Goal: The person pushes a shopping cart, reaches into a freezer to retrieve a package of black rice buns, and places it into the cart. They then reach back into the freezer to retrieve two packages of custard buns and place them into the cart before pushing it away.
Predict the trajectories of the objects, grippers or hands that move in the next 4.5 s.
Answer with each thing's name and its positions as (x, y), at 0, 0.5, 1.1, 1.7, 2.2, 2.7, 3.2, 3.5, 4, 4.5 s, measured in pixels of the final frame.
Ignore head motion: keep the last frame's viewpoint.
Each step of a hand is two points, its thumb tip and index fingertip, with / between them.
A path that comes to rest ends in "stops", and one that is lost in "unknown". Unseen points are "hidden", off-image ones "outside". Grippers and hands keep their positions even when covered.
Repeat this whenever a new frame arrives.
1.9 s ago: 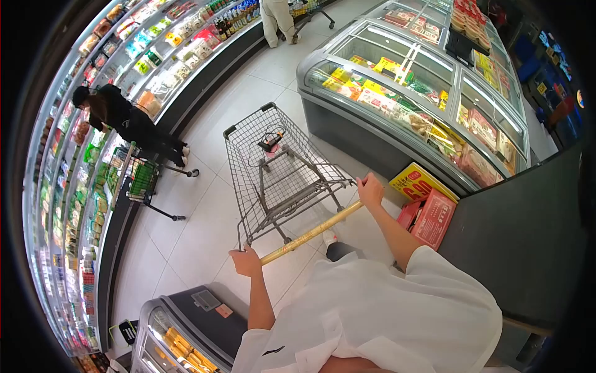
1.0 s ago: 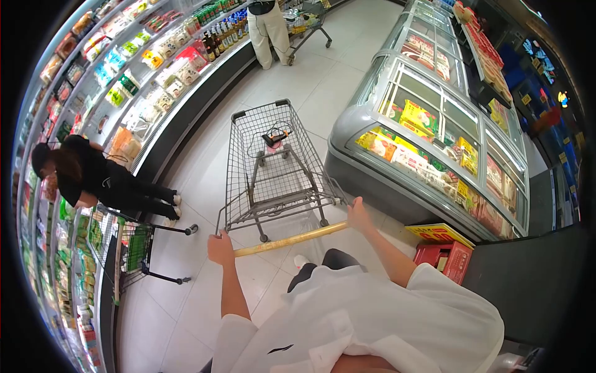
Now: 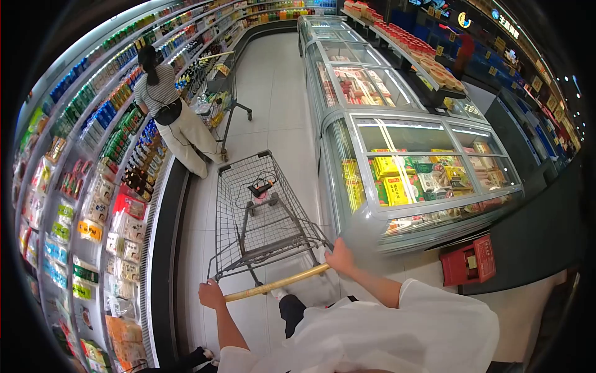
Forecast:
wire shopping cart with yellow handle: (261, 219) (265, 163) (270, 117) (271, 92) (271, 76) (274, 65) (275, 56) (275, 51) (276, 47) (280, 44)
sliding glass freezer lid: (352, 86) (352, 86) (352, 86) (352, 86) (352, 86) (352, 86) (352, 86) (352, 86) (352, 86) (328, 49)
left hand: (208, 281)/(209, 289) (210, 197)/(208, 201) (227, 132)/(224, 136) (238, 98)/(235, 101) (269, 75)/(264, 80) (271, 61)/(265, 66) (272, 50)/(267, 55) (272, 45)/(268, 50) (274, 42)/(269, 46) (279, 39)/(276, 40)
right hand: (327, 252)/(337, 245) (314, 184)/(325, 182) (310, 125)/(315, 129) (304, 90)/(307, 93) (271, 28)/(273, 27) (279, 9)/(282, 7) (282, 9)/(284, 9) (281, 8)/(281, 8) (306, 51)/(307, 52) (322, 52)/(328, 53)

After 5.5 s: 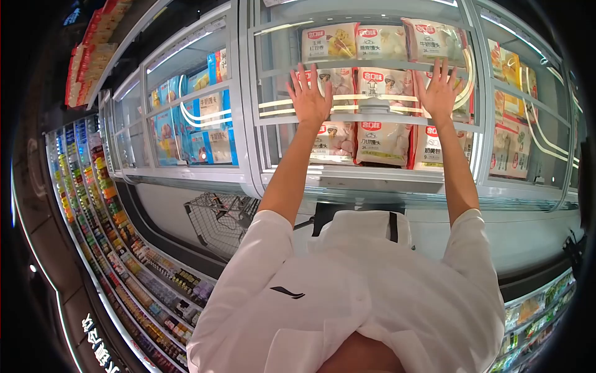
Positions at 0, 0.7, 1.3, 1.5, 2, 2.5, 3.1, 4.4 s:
sliding glass freezer lid: (365, 79) (365, 45) (332, 37) stops
package of black rice buns: (333, 89) (333, 89) (325, 97) (327, 96) (340, 118) (338, 161) (279, 265) (237, 300)
left hand: (330, 83)/(312, 66) (325, 67)/(322, 64) (309, 86)/(296, 89) (310, 86)/(301, 93) (319, 105)/(327, 113) (301, 176)/(313, 162) (263, 281)/(269, 263) (236, 311)/(236, 300)
right hand: (418, 74)/(439, 59) (415, 31)/(429, 23) (340, 85)/(344, 81) (341, 81)/(345, 85) (356, 103)/(355, 108) (372, 145)/(359, 147) (266, 252)/(274, 251) (216, 293)/(227, 286)

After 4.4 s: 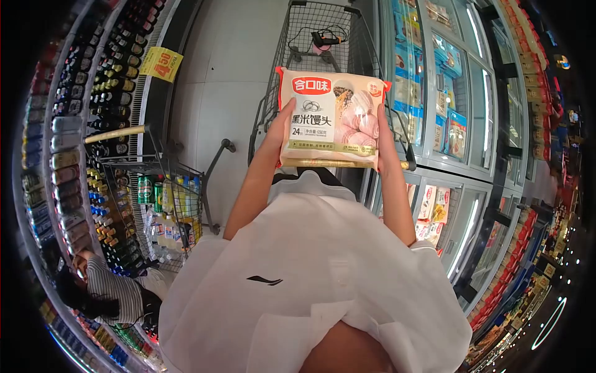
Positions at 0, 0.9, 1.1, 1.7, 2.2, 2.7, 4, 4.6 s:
package of black rice buns: (332, 117) (329, 85) (327, 87) (330, 87) (327, 88) stops
left hand: (295, 98)/(311, 100) (304, 77)/(310, 84) (304, 76)/(309, 84) (295, 75)/(305, 82) (295, 75)/(306, 82) (293, 75)/(304, 80) (291, 76)/(298, 79) (294, 74)/(303, 79)
right hand: (383, 104)/(358, 106) (350, 80)/(341, 89) (349, 82)/(341, 94) (359, 80)/(347, 97) (359, 83)/(347, 96) (355, 87)/(353, 85) (349, 93)/(351, 84) (349, 94)/(352, 84)

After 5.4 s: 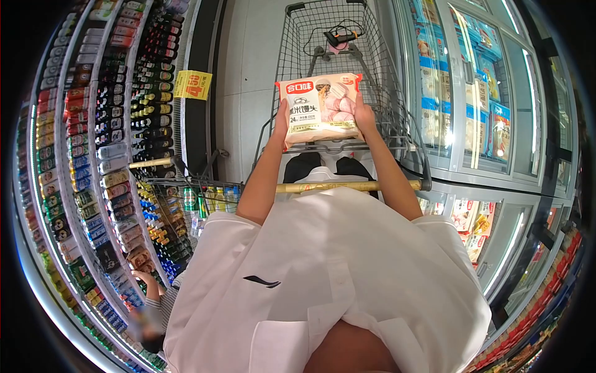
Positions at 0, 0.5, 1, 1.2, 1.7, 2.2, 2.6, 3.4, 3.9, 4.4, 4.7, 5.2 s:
package of black rice buns: (320, 110) (320, 110) (321, 111) (321, 111) (321, 111) (321, 112) (324, 109) (322, 116) (325, 94) (319, 94) stops
right hand: (360, 93)/(356, 108) (357, 98)/(358, 95) (355, 104)/(357, 93) (356, 103)/(357, 94) (357, 97)/(355, 102) (356, 97)/(355, 100) (353, 93)/(348, 110) (336, 98)/(336, 105) (334, 86)/(334, 93) (326, 111)/(333, 94) (332, 110)/(338, 96) (330, 122)/(336, 123)

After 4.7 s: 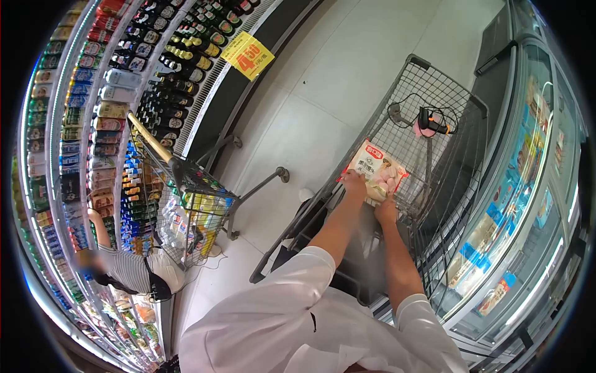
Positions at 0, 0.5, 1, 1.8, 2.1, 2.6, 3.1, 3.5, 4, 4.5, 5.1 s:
wire shopping cart with yellow handle: (405, 182) (405, 182) (383, 237) (388, 230) (392, 226) (393, 211) stops
left hand: (358, 186)/(357, 174) (373, 250)/(366, 242) (322, 327)/(316, 315) (322, 332)/(314, 315) (331, 341)/(324, 331) outside outside/(376, 364) outside/(380, 372) (393, 350)/(406, 347) (385, 351)/(401, 347) (373, 370)/(379, 366)
right hand: (381, 203)/(395, 191) (376, 232)/(379, 230) (344, 337)/(353, 329) outside outside outside outside outside (377, 372)/(381, 372) (375, 370)/(376, 369) outside

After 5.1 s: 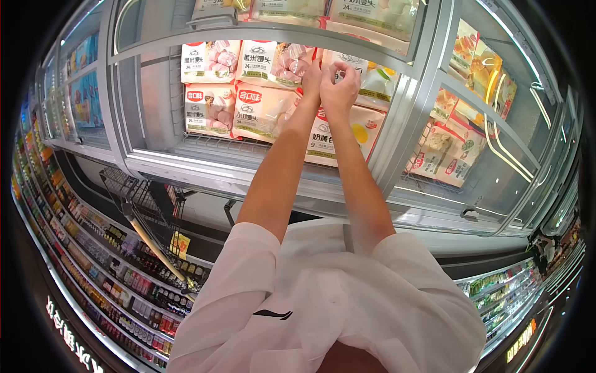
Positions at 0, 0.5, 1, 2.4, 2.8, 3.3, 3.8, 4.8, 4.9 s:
package of custard buns: (359, 82) (363, 79) (245, 173) (177, 302) (154, 288) (117, 242) (127, 195) (121, 191) (121, 191)
left hand: (327, 68)/(320, 56) (363, 72)/(338, 62) (216, 185)/(225, 165) (184, 301)/(183, 292) (164, 286)/(165, 280) (131, 243)/(131, 243) (144, 197)/(143, 195) (140, 211)/(143, 206) (134, 225)/(138, 219)
right hand: (328, 71)/(335, 68) (346, 93)/(351, 79) (307, 164)/(332, 133) (183, 297)/(180, 284) (151, 277)/(152, 268) (116, 224)/(113, 216) (129, 180)/(125, 175) (147, 192)/(149, 188) (143, 200)/(145, 195)

